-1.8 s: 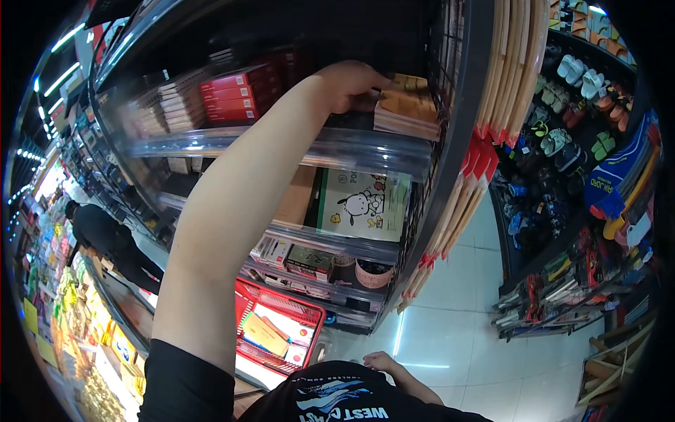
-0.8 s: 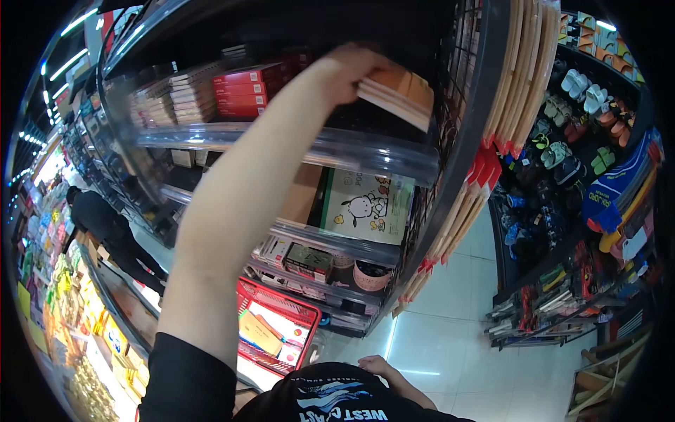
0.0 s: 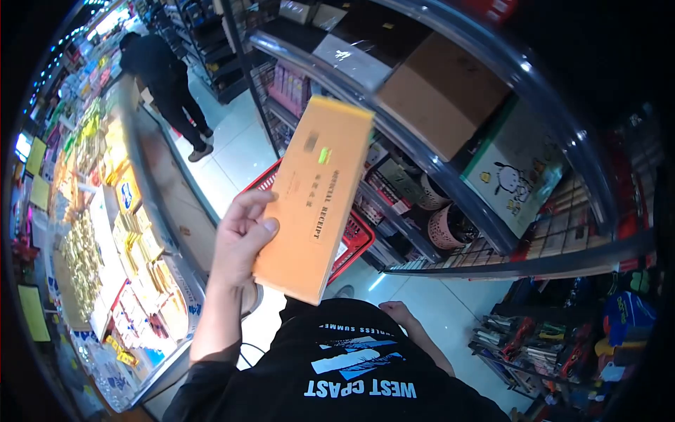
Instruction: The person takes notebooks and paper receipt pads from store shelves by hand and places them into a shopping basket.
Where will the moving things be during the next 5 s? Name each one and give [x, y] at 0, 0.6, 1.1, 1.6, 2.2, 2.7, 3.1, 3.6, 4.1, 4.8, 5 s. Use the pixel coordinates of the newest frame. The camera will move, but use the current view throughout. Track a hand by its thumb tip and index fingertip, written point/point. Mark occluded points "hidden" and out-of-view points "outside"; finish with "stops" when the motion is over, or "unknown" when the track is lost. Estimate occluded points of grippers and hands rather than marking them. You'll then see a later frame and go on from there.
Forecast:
stack of tan receipt pads: [314, 198] [290, 231] [291, 218] [293, 221] [293, 221] hidden hidden hidden hidden hidden hidden
tan receipt pad with yellow binding: hidden hidden hidden hidden hidden [295, 217] [297, 221] [303, 221] [305, 213] [475, 183] [597, 143]
left hand: [277, 224]/[272, 196] [284, 235]/[283, 226] [294, 239]/[286, 230] [301, 270]/[301, 262] [304, 277]/[304, 271] [275, 284]/[275, 278] [274, 293]/[274, 289] [278, 258]/[288, 261] [286, 227]/[293, 210] [411, 195]/[436, 126] [597, 109]/[584, 73]
right hand: [381, 306]/[378, 309] [372, 309]/[372, 311] [369, 308]/[369, 310] [362, 298]/[360, 300] [343, 274]/[340, 274] [314, 235]/[317, 233] [313, 235]/[319, 234] [311, 228]/[312, 229] [323, 260]/[324, 250] [439, 309]/[467, 259] [501, 314]/[519, 272]

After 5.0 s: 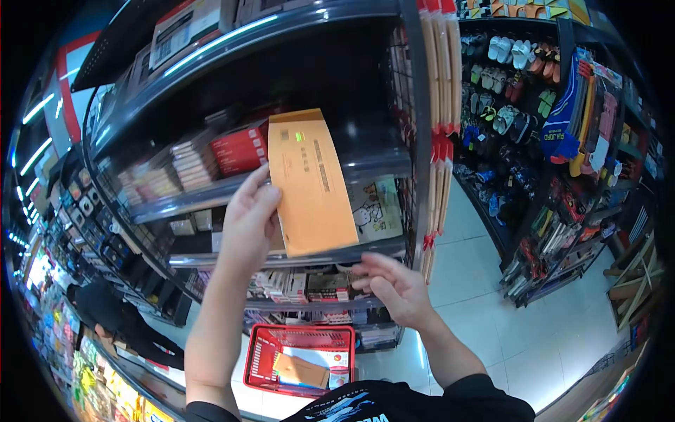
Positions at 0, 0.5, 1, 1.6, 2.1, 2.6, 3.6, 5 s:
tan receipt pad with yellow binding: [310, 181] [357, 127] [372, 133] [385, 131] [380, 131] stops
tan receipt pad with yellow binding: [303, 371] [303, 371] [303, 371] [303, 371] [303, 371] [303, 371] [293, 369] [325, 138]
left hand: [279, 189]/[280, 166] [344, 108]/[350, 106] [374, 133]/[361, 125] [385, 138]/[378, 128] [300, 251]/[300, 238] [302, 395]/[304, 394] [295, 402]/[297, 400] [307, 130]/[306, 114]
right hand: [375, 283]/[366, 258] [379, 331]/[370, 328] [381, 346]/[373, 346] [376, 353]/[370, 352] [367, 357]/[364, 358] [317, 365]/[318, 364] [300, 367]/[304, 365] [387, 327]/[376, 321]

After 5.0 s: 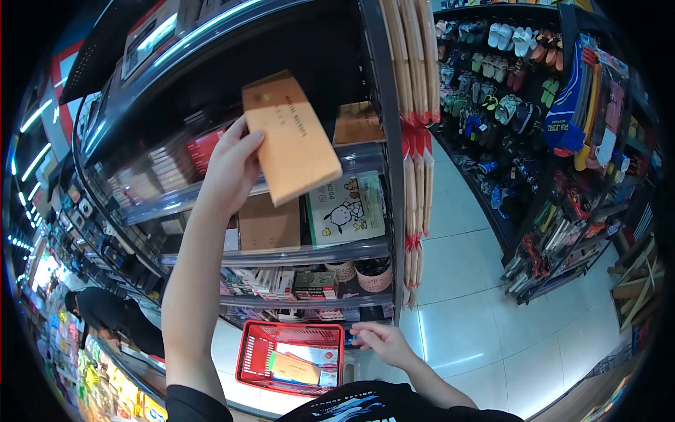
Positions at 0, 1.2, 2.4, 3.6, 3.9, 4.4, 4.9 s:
tan receipt pad with yellow binding: [290, 135] [352, 122] [329, 136] hidden hidden hidden hidden
tan receipt pad with green binding: [296, 368] [296, 368] [296, 368] [287, 367] [288, 369] [285, 370] [278, 373]
left hand: [259, 131]/[264, 113] [350, 124]/[337, 118] [313, 145]/[317, 130] [288, 418]/[287, 418] [289, 421]/[286, 421] [290, 416]/[288, 418] [273, 384]/[267, 377]
right hand: [363, 334]/[354, 327] [364, 349]/[357, 347] [346, 368]/[341, 367] [305, 374]/[307, 368] [305, 373]/[308, 366] [298, 373]/[301, 371] [289, 373]/[291, 371]

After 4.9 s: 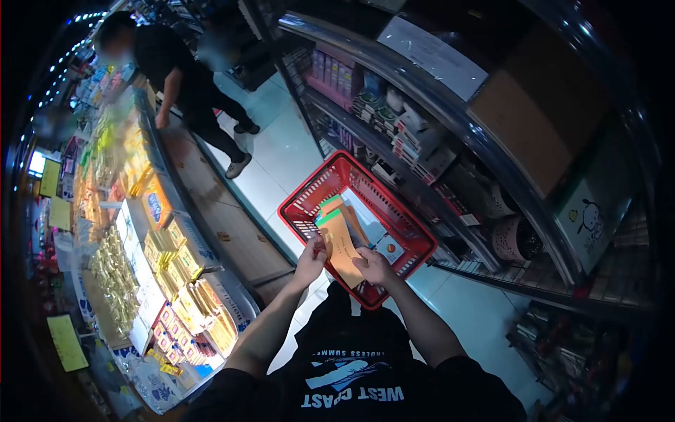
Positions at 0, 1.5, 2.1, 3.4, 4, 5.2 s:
tan receipt pad with green binding: [342, 248] [435, 273] [585, 292] hidden hidden hidden
tan receipt pad with green binding: hidden hidden hidden [379, 267] [379, 267] [341, 224]
left hand: [323, 254]/[322, 239] [412, 284]/[414, 249] [563, 341]/[580, 265] unknown
right hand: [355, 260]/[357, 255] [430, 310]/[426, 296] [502, 355]/[500, 325] [463, 319]/[456, 307] [449, 317]/[442, 308] [357, 247]/[365, 239]

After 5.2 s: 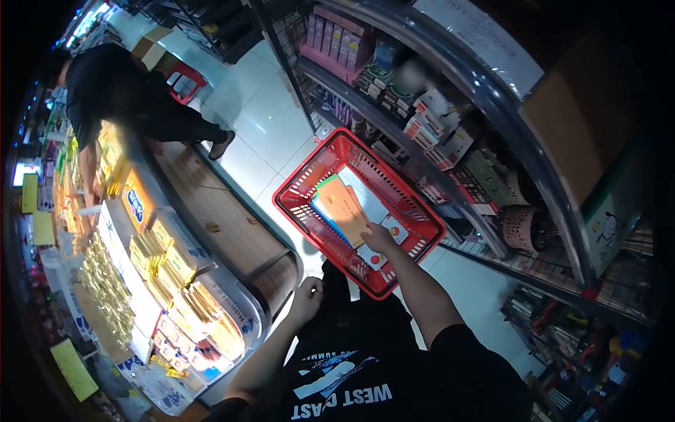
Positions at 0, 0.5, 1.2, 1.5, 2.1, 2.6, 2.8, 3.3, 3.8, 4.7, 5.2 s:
tan receipt pad with green binding: [344, 210] [342, 210] [344, 213] [344, 213] [345, 215] [368, 231] [396, 243] [527, 306] hidden hidden hidden
left hand: [319, 292]/[319, 292] [305, 289]/[304, 286] [323, 278]/[324, 276] [323, 295]/[325, 292] [324, 275]/[327, 270] [348, 230]/[361, 218] [384, 252]/[383, 229] [504, 346]/[516, 286] unknown
right hand: [362, 234]/[368, 223] [357, 232]/[366, 223] [360, 232]/[365, 228] [359, 229]/[363, 224] [358, 225]/[360, 219] [396, 262]/[397, 240] [417, 280]/[426, 248] [496, 345]/[507, 314] [490, 329]/[485, 314] [476, 317]/[469, 303] [468, 319]/[461, 306]

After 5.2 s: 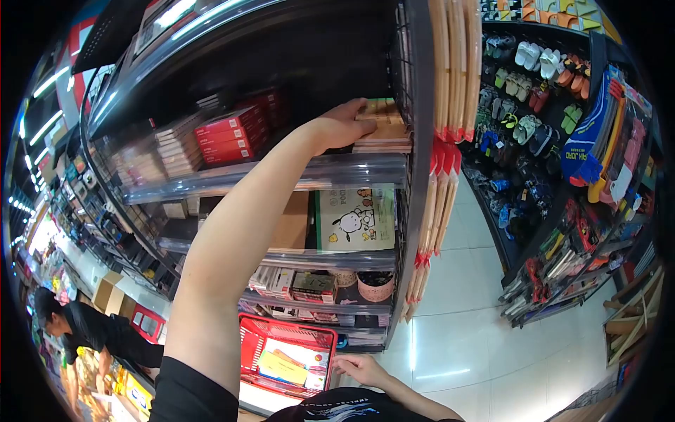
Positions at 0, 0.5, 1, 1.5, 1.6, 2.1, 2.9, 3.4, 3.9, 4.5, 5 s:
tan receipt pad with green binding: [283, 367] [283, 367] [283, 367] [278, 366] [282, 368] [285, 370] [269, 354] [274, 316] [321, 136] [373, 120] [376, 120]
left hand: [378, 125]/[365, 105] [279, 231]/[276, 209] [262, 385]/[261, 382] [270, 395]/[262, 388] [269, 395]/[262, 387] [270, 393]/[261, 385] [252, 364]/[253, 354] [256, 332]/[243, 304] [303, 121]/[308, 103] [364, 106]/[357, 114] [371, 143]/[358, 115]
right hand: [341, 364]/[334, 360] [331, 368]/[326, 368] [296, 364]/[298, 363] [287, 369]/[290, 362] [289, 372]/[292, 362] [289, 372]/[292, 367] [275, 358]/[277, 355] [319, 348]/[313, 342] [350, 360]/[343, 359] [358, 360]/[352, 361] [349, 361]/[344, 363]

